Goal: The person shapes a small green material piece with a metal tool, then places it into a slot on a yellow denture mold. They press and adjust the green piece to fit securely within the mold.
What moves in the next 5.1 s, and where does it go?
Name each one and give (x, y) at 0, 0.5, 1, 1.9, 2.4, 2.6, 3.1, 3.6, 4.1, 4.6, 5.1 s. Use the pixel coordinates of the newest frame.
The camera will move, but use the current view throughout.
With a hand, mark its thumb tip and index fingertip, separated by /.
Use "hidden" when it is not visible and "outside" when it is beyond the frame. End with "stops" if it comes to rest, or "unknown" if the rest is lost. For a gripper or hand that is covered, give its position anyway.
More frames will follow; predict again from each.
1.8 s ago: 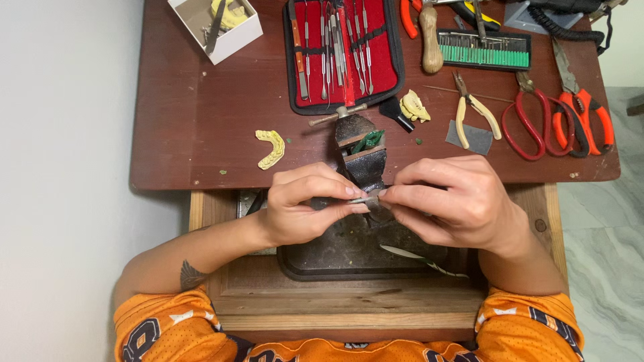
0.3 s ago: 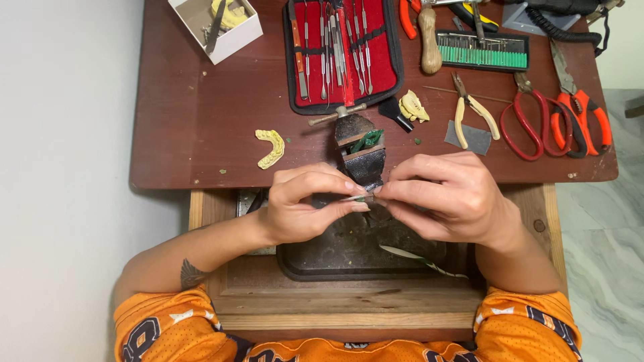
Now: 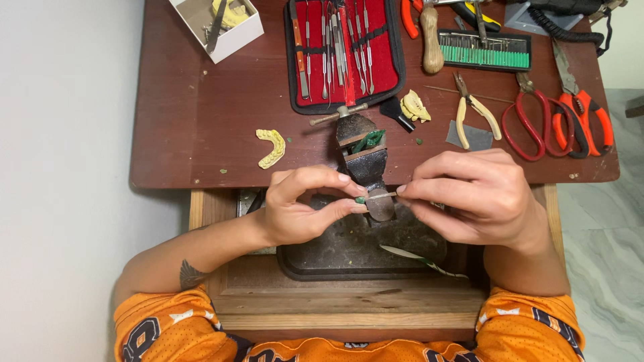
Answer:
small green wax piece: (360, 200) (363, 199) (360, 199) (359, 198) (355, 190) (357, 193) (360, 194) (358, 190) (359, 193) (356, 190) (351, 190)
thin metal file: (393, 194) (374, 196) (380, 193) (373, 194) (388, 187) (378, 191) (381, 191) (376, 188) (374, 189) (381, 189) (380, 190)
left hand: (358, 208)/(344, 180) (363, 208)/(349, 176) (360, 207)/(344, 175) (359, 207)/(342, 173) (356, 204)/(335, 169) (356, 202)/(337, 167) (357, 203)/(339, 167) (355, 199)/(334, 166) (356, 201)/(339, 164) (359, 201)/(342, 170) (355, 197)/(340, 180)
right hand: (407, 197)/(405, 190) (389, 202)/(386, 194) (394, 199)/(390, 190) (389, 199)/(386, 191) (401, 189)/(400, 185) (395, 196)/(390, 190) (395, 195)/(393, 189) (389, 193)/(388, 186) (387, 185)/(386, 195) (394, 187)/(396, 196) (393, 186)/(393, 196)

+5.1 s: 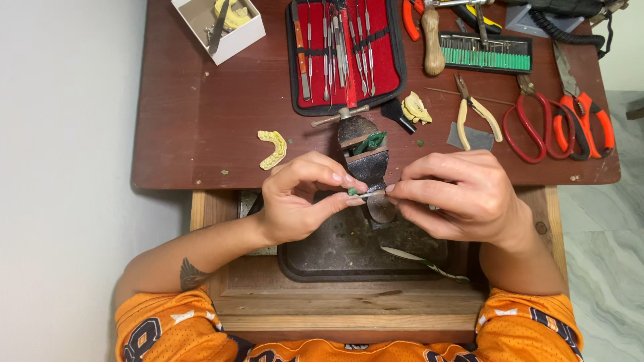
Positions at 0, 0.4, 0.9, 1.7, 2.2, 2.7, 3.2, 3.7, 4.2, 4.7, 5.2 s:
small green wax piece: (352, 192) (359, 200) (360, 199) (360, 199) (358, 198) (361, 199) (360, 198) (358, 197) (358, 198) stops
left hand: (357, 199)/(342, 182) (361, 206)/(344, 185) (359, 205)/(342, 181) (358, 205)/(340, 181) (357, 207)/(340, 179) (362, 207)/(345, 183) (361, 205)/(345, 185) (359, 206)/(343, 182) (360, 208)/(342, 181) (360, 208)/(344, 184) (364, 212)/(348, 181)

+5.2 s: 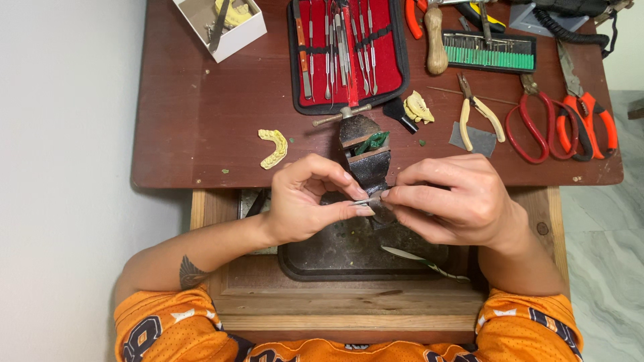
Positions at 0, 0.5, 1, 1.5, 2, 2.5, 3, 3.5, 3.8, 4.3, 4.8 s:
small green wax piece: (361, 203) (367, 201) (364, 198) (355, 196) (358, 199) (359, 201) (358, 192) (356, 193) (353, 192) (355, 193) (361, 197)
thin metal file: (377, 199) (379, 198) (379, 196) (385, 197) (375, 198) (379, 199) (386, 188) (395, 183) (387, 190) (378, 193) (373, 195)
left hand: (366, 213)/(350, 182) (372, 209)/(359, 169) (372, 205)/(358, 167) (358, 208)/(343, 172) (360, 212)/(344, 178) (360, 209)/(346, 177) (359, 202)/(347, 177) (360, 206)/(350, 196) (359, 205)/(344, 196) (359, 207)/(343, 194) (364, 207)/(332, 202)
right hand: (389, 192)/(391, 203) (394, 203)/(391, 194) (393, 198)/(392, 192) (397, 200)/(398, 194) (388, 202)/(384, 195) (391, 192)/(392, 203) (396, 184)/(401, 195) (402, 185)/(404, 179) (398, 195)/(398, 189) (390, 201)/(387, 192) (384, 200)/(381, 191)

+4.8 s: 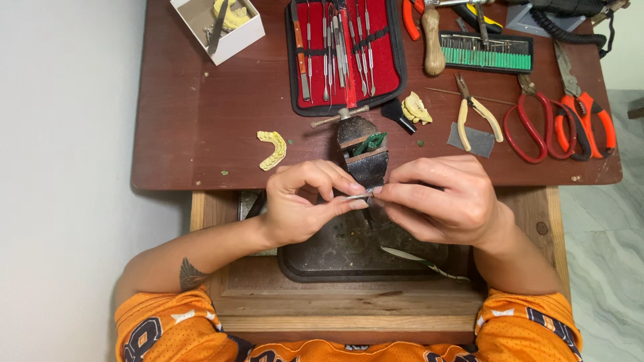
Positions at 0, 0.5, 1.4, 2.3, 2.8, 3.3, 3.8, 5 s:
thin metal file: (370, 195) (371, 197) (395, 187) (375, 197) (397, 191) (395, 195) (378, 201) (383, 201)
left hand: (362, 207)/(330, 202) (363, 205)/(332, 203) (360, 209)/(328, 181) (362, 202)/(338, 163) (359, 208)/(329, 164) (364, 215)/(333, 167) (367, 217)/(341, 174) (368, 212)/(345, 179)
right hand: (382, 200)/(378, 191) (383, 203)/(383, 195) (403, 188)/(406, 184) (388, 203)/(387, 194) (408, 195)/(409, 189) (408, 198)/(406, 191) (392, 208)/(388, 199) (398, 206)/(394, 199)

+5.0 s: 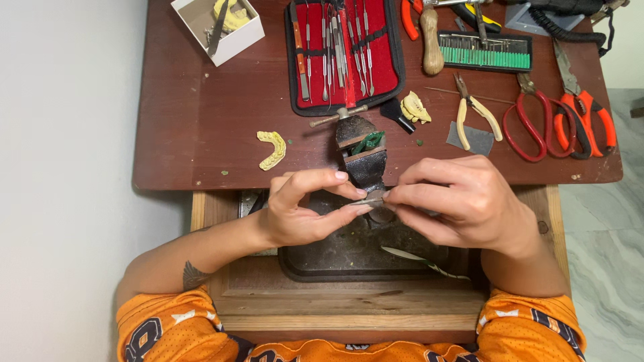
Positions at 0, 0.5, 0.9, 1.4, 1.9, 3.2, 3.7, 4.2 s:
small green wax piece: (362, 202) (358, 201) (359, 206) (356, 203) (355, 202) (345, 197) (347, 202) (351, 201)
thin metal file: (379, 199) (388, 192) (372, 200) (375, 203) (377, 201) (369, 193) (363, 201) (359, 198)
left hand: (364, 210)/(341, 177) (358, 212)/(330, 175) (358, 216)/(328, 181) (356, 210)/(329, 186) (354, 209)/(325, 185) (355, 211)/(336, 202) (351, 211)/(324, 201) (362, 210)/(333, 208)
right hand: (394, 204)/(390, 197) (399, 195)/(399, 190) (384, 208)/(381, 196) (389, 207)/(385, 198) (390, 204)/(386, 197) (381, 198)/(379, 191) (374, 207)/(373, 198) (369, 195)/(369, 205)

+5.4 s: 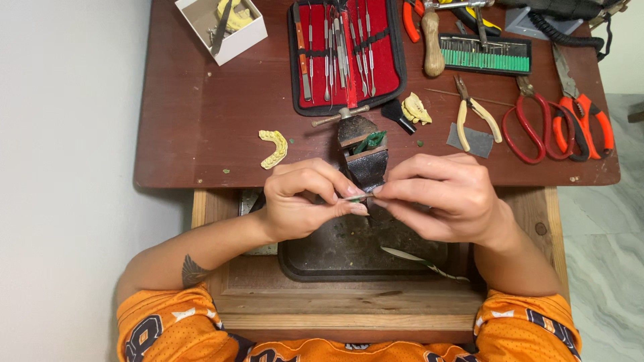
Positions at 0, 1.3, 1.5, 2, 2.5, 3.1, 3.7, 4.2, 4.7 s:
small green wax piece: (355, 200) (352, 199) (355, 201) (354, 202) (357, 201) (362, 201) (360, 196) (351, 181) (353, 186)
thin metal file: (370, 195) (366, 198) (365, 198) (374, 201) (375, 200) (371, 199) (369, 193) (389, 176) (376, 185)
left hand: (363, 208)/(334, 206) (362, 209)/(336, 203) (364, 211)/(338, 206) (365, 211)/(338, 210) (363, 205)/(340, 208) (369, 200)/(333, 201) (367, 198)/(332, 197) (360, 189)/(344, 186) (361, 197)/(341, 187)
right hand: (382, 191)/(383, 202) (380, 192)/(379, 203) (380, 196)/(380, 202) (384, 195)/(385, 206) (386, 196)/(387, 205) (387, 195)/(384, 203) (385, 191)/(382, 197) (405, 168)/(403, 183) (391, 177)/(390, 191)

